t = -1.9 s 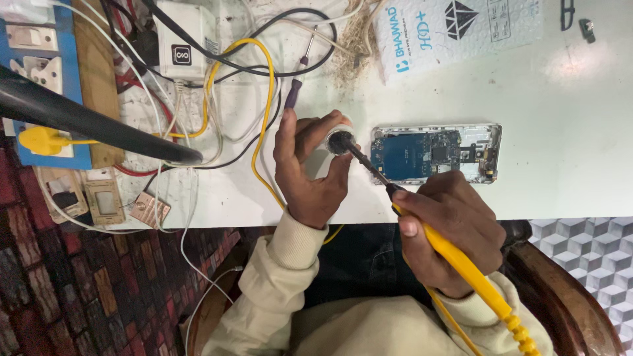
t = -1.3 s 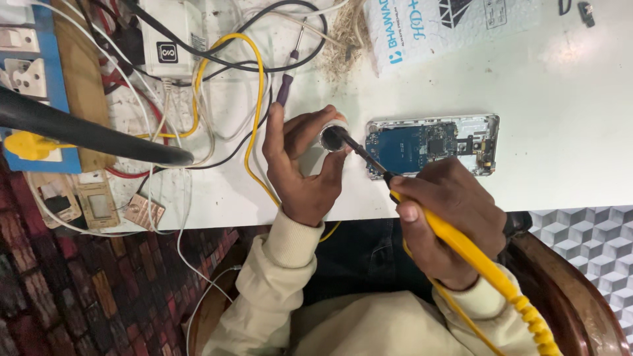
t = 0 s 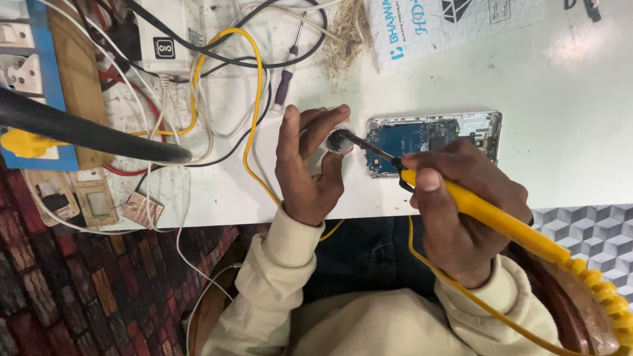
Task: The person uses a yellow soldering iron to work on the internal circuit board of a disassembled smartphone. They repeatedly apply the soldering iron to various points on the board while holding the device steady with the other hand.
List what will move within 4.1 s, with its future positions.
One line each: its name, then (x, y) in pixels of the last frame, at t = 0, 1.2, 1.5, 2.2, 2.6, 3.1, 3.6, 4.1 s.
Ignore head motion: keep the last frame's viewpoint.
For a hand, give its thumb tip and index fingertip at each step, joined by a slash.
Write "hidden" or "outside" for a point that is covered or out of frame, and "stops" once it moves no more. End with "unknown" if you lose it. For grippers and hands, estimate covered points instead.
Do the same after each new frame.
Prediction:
yellow soldering iron: (453, 195) (468, 215) (469, 219) (485, 220) (535, 215) (588, 216) (598, 223) (591, 224)
small round flux jar: (338, 140) (341, 140) (342, 139) (328, 123) (321, 122) stops
left hand: (338, 144)/(292, 104) (353, 144)/(273, 116) (355, 145)/(273, 115) (350, 133)/(271, 98) (345, 130)/(292, 92) (336, 139)/(303, 107) (400, 181)/(402, 159) (411, 178)/(404, 130)
right hand: (427, 165)/(416, 155) (450, 194)/(433, 181) (460, 203)/(439, 188) (521, 227)/(483, 217) (565, 216)/(537, 209) (624, 223)/(586, 218) (630, 225)/(595, 218) (619, 227)/(584, 218)

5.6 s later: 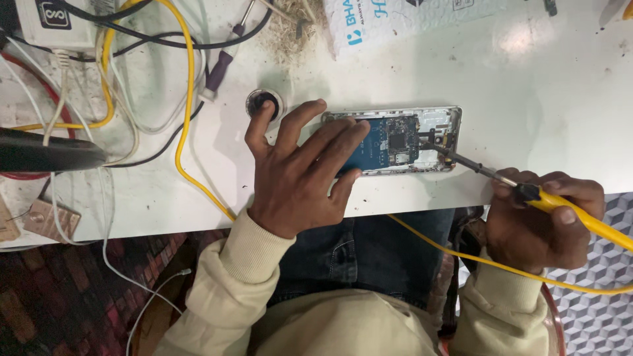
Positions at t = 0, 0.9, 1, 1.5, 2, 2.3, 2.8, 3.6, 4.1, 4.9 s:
yellow soldering iron: (549, 202) (568, 186) (559, 185) (580, 188) (578, 179) (583, 181) (586, 182) (587, 184) (580, 181) (564, 170)
rectangular blue circuit board with screen: (376, 143) (383, 143) (380, 143) (377, 151) (373, 158) (376, 161) (372, 160) (391, 119) (385, 123) (382, 125)
white smartphone frame: (394, 140) (394, 140) (394, 140) (402, 123) (420, 126) stops
left hand: (358, 165)/(364, 125) (345, 156)/(352, 117) (357, 162)/(348, 111) (342, 170)/(356, 170) (344, 167)/(334, 178) (342, 164)/(339, 175) (335, 149)/(339, 149) (362, 104)/(365, 83) (349, 113)/(354, 93) (366, 147)/(363, 106)
right hand: (565, 211)/(545, 202) (589, 195)/(562, 187) (581, 193)/(554, 184) (605, 186)/(573, 184) (607, 175)/(573, 181) (615, 175)/(579, 176) (611, 175)/(576, 178) (611, 180)/(577, 182) (602, 181)/(572, 180) (606, 165)/(558, 170)

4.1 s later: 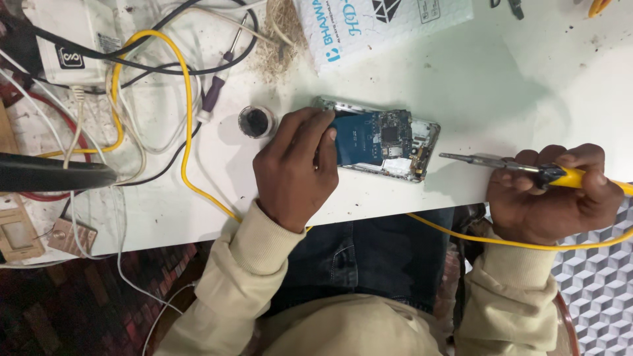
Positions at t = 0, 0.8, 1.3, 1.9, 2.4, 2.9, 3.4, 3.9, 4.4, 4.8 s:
yellow soldering iron: (567, 177) (544, 167) (545, 173) (547, 175) (552, 175) (549, 176) (552, 176) (579, 177) (588, 183) (586, 183)
rectangular blue circuit board with screen: (366, 136) (363, 139) (362, 141) (370, 150) (343, 130) (364, 156) (374, 158) (355, 73) (347, 84) (347, 84)
white smartphone frame: (381, 142) (381, 142) (381, 142) (375, 156) (356, 129) (365, 140) stops
L-shaped blue circuit board: hidden hidden (472, 58) (472, 58) (472, 58) (472, 58) (472, 58) (472, 58) (495, 65) (507, 85)
left hand: (328, 131)/(329, 113) (347, 159)/(338, 123) (364, 169)/(343, 117) (365, 180)/(356, 117) (356, 155)/(316, 116) (367, 172)/(344, 137) (366, 170)/(359, 156) (354, 117)/(373, 80) (453, 74)/(469, 38) (474, 51)/(480, 44)
right hand: (589, 176)/(558, 177) (580, 159)/(541, 168) (583, 166)/(556, 168) (582, 168)/(555, 171) (585, 168)/(552, 174) (586, 169)/(546, 176) (588, 169)/(543, 176) (612, 167)/(568, 181) (619, 174)/(580, 182) (618, 174)/(577, 183)

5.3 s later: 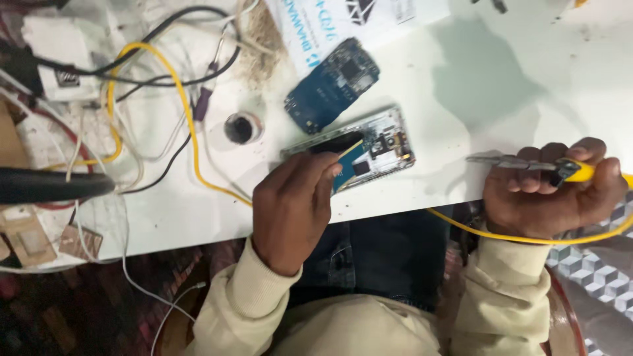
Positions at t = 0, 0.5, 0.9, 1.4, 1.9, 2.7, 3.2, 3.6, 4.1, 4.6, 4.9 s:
yellow soldering iron: (578, 171) (560, 184) (580, 196) (531, 180) (529, 184) (531, 190) (527, 189) (528, 180) (545, 164) (546, 162) (528, 164)
left hand: (334, 169)/(334, 156) (319, 166)/(328, 147) (346, 181)/(329, 149) (336, 179)/(328, 153) stops
right hand: (611, 166)/(561, 171) (591, 172)/(543, 181) (614, 198)/(569, 193) (556, 179)/(531, 184) (553, 178)/(529, 182) (566, 180)/(544, 185) (558, 177)/(537, 176) (543, 171)/(552, 163) (569, 174)/(532, 164) (616, 166)/(543, 161) (522, 177)/(567, 170)

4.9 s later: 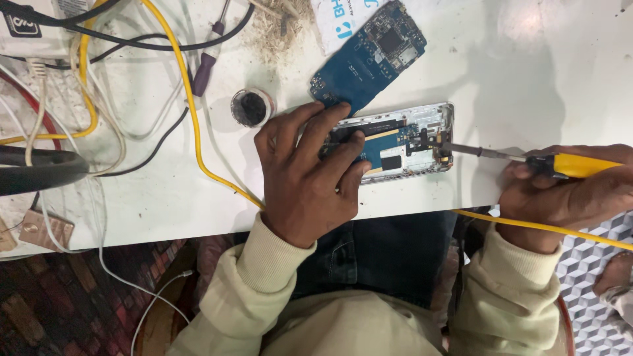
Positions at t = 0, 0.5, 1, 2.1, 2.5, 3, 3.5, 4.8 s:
yellow soldering iron: (578, 166) (571, 152) (573, 138) (473, 239) (476, 235) (482, 232) (514, 215) outside
L-shaped blue circuit board: (379, 145) (380, 146) (380, 146) (335, 255) (331, 249) (332, 238) (341, 217) (420, 104)
right hand: (557, 177)/outside (581, 149)/(565, 148) (623, 140)/(564, 153) (511, 226)/(463, 238) (521, 216)/(466, 226) (531, 210)/(468, 217) (588, 206)/(493, 194) outside

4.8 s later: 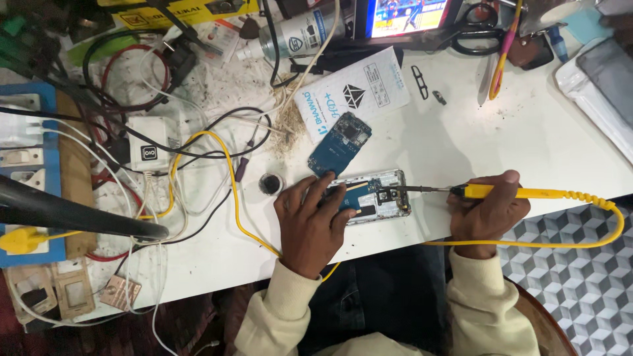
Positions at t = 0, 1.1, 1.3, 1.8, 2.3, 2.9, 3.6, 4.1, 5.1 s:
yellow soldering iron: (485, 191) (475, 195) (474, 196) (473, 197) (475, 196) (475, 198) (473, 200) (473, 201) (468, 209)
right hand: (517, 176)/(473, 189) (501, 177)/(470, 193) (502, 179)/(472, 194) (502, 174)/(478, 189) (500, 177)/(473, 191) (503, 178)/(474, 192) (504, 171)/(483, 186) (505, 170)/(486, 182) (492, 188)/(468, 208)

